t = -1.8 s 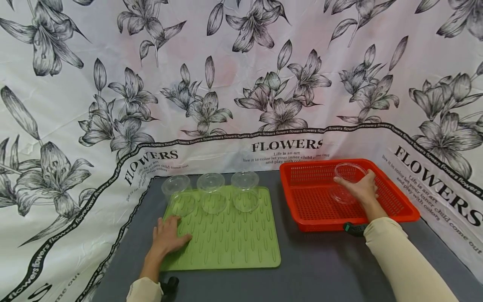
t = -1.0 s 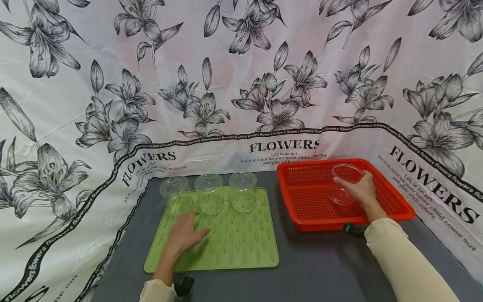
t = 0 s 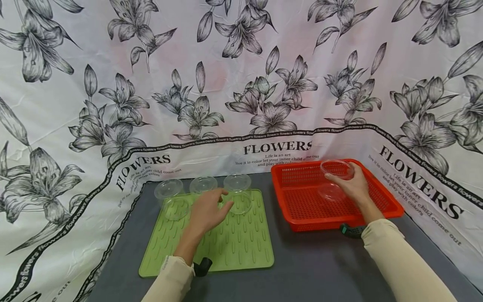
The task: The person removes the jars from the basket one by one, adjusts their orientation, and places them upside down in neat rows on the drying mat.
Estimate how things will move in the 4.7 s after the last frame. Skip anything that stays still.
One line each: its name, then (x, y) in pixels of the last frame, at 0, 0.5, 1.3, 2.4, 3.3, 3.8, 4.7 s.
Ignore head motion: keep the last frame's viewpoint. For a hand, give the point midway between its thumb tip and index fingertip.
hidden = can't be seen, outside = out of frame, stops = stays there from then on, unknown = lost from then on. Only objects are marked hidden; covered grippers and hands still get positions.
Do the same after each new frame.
clear plastic jar: (334, 180) (325, 176) (311, 172) (288, 179) (274, 186) (270, 186) (258, 174)
left hand: (236, 197) (245, 189) (258, 174) (273, 171) (272, 175) (269, 176) (254, 167)
right hand: (341, 167) (331, 163) (318, 157) (292, 164) (278, 174) (277, 173) (283, 169)

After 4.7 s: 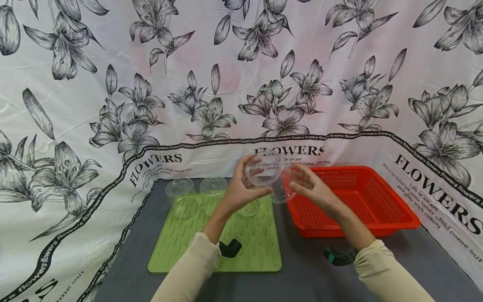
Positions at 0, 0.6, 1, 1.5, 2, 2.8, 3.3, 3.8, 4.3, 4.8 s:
clear plastic jar: (270, 177) (271, 172) (273, 169) (275, 170) (275, 171) (270, 174) (269, 175) (268, 175) (266, 178) (258, 184)
left hand: (267, 170) (261, 165) (261, 168) (262, 172) (261, 176) (255, 180) (256, 182) (246, 185) (200, 182) (184, 206)
right hand: (295, 173) (287, 179) (283, 180) (286, 175) (288, 172) (284, 170) (284, 170) (284, 170) (281, 172) (274, 177)

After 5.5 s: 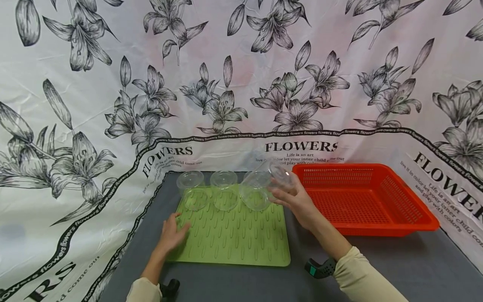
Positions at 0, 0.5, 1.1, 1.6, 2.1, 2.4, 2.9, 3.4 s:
clear plastic jar: (266, 185) (264, 195) (262, 211) (262, 214) stops
right hand: (280, 178) (272, 190) (267, 201) (267, 206) (267, 208) (268, 208) (271, 210) (273, 210)

